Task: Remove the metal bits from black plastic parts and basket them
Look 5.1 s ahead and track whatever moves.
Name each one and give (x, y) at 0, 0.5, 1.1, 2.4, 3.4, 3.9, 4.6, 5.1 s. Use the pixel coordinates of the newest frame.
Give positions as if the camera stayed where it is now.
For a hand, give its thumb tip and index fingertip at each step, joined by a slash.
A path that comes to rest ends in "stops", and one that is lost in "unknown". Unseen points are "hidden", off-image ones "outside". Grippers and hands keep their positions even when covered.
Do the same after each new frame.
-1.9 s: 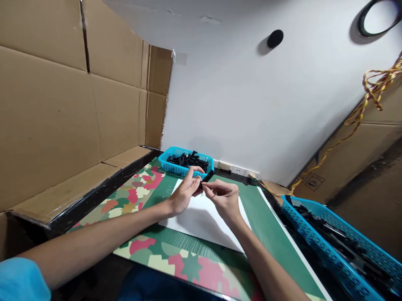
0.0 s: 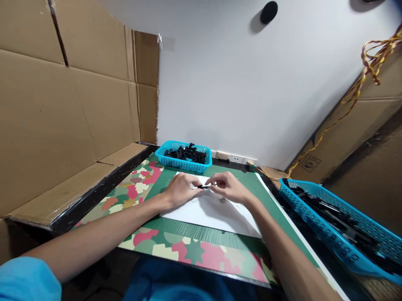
black plastic part: (203, 186) (204, 190) (203, 189) (204, 182) (188, 170) (200, 175) (205, 185) (206, 187)
left hand: (204, 190)/(203, 189) (203, 192)/(200, 196) (201, 192)/(201, 194) (203, 184)/(202, 184) (195, 172)/(193, 170) (202, 177)/(203, 178) (208, 191)/(202, 186) (210, 195)/(203, 190)
right hand: (211, 186)/(207, 188) (203, 179)/(201, 182) (201, 180)/(203, 185) (208, 173)/(207, 176) (207, 185)/(205, 187) (209, 174)/(211, 178) (210, 181)/(211, 186) (210, 182)/(212, 186)

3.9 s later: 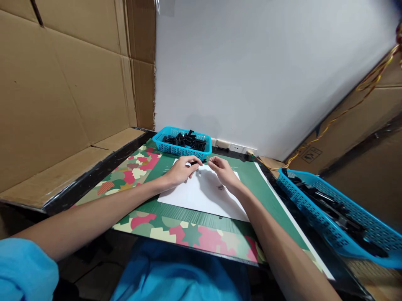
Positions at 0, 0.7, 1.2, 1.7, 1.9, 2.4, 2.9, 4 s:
black plastic part: (200, 162) (204, 173) (205, 174) (204, 174) (204, 175) stops
left hand: (201, 165)/(203, 166) (207, 178)/(201, 173) (209, 182)/(202, 177) (209, 182)/(203, 177) (209, 182)/(203, 177) (208, 183)/(202, 177) stops
right hand: (208, 162)/(210, 166) (209, 169)/(210, 173) (210, 169)/(211, 174) (208, 170)/(208, 174) (209, 170)/(207, 173) (212, 165)/(209, 168) (209, 160)/(209, 164) (208, 164)/(208, 168)

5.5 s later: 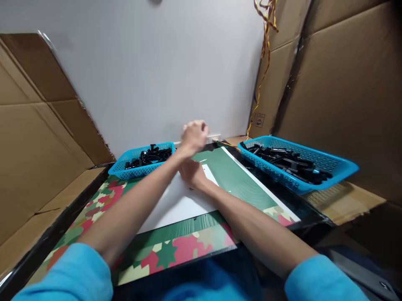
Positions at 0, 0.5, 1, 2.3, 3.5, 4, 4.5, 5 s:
black plastic part: hidden hidden hidden (173, 180) (165, 186) (164, 182) (169, 171) (166, 166)
right hand: (183, 166)/(183, 169) (183, 165)/(184, 168) (184, 160)/(183, 163) (178, 165)/(184, 166) (166, 172)/(174, 173) (166, 171)/(173, 172) (170, 168)/(175, 170) (168, 172)/(171, 173)

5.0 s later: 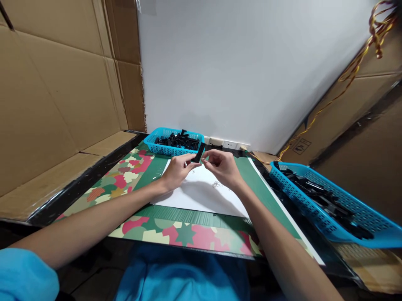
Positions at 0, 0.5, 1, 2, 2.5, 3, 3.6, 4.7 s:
black plastic part: (199, 154) (199, 154) (198, 156) (199, 158) (200, 159) (201, 158) (202, 159) (202, 162)
left hand: (201, 163)/(200, 161) (200, 163)/(200, 159) (199, 164)/(198, 159) (201, 163)/(200, 171) (201, 166)/(200, 173) (202, 163)/(202, 172) (204, 162)/(206, 170) (202, 162)/(202, 173)

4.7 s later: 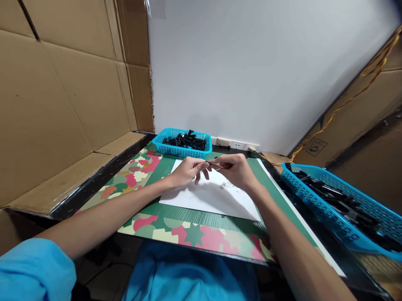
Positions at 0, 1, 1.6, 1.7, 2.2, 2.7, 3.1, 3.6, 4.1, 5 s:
black plastic part: (210, 162) (205, 173) stops
left hand: (210, 163)/(210, 174) (206, 176)/(205, 174) (206, 177)/(203, 179) (207, 177)/(203, 179) (206, 176)/(203, 178) (204, 175)/(204, 176) (203, 178)/(203, 178) (203, 177)/(203, 177) (205, 177)/(201, 178) (203, 176)/(200, 181)
right hand: (212, 166)/(210, 166) (214, 174)/(209, 176) (208, 177)/(211, 178) (208, 176)/(210, 177) (208, 175)/(211, 177) (209, 175)/(210, 177) (208, 176)/(210, 180) (208, 175)/(210, 179) (211, 163)/(210, 170) (205, 162)/(208, 169)

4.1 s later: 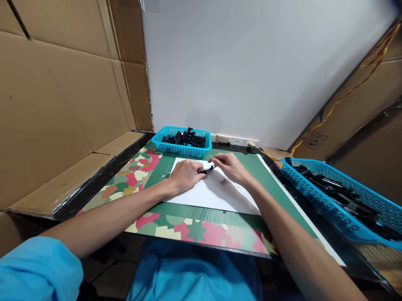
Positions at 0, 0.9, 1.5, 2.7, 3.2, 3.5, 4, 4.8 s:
black plastic part: (207, 170) (205, 170) (205, 171) (206, 170) (209, 169) (212, 161) stops
left hand: (205, 174)/(202, 175) (204, 173)/(201, 178) (203, 173)/(200, 179) (203, 174)/(200, 180) (206, 171)/(206, 172) (203, 163)/(208, 158) stops
right hand: (211, 160)/(211, 167) (205, 159)/(208, 166) (206, 158)/(209, 166) (207, 159)/(209, 170) (213, 154)/(211, 160) (220, 154)/(217, 160) stops

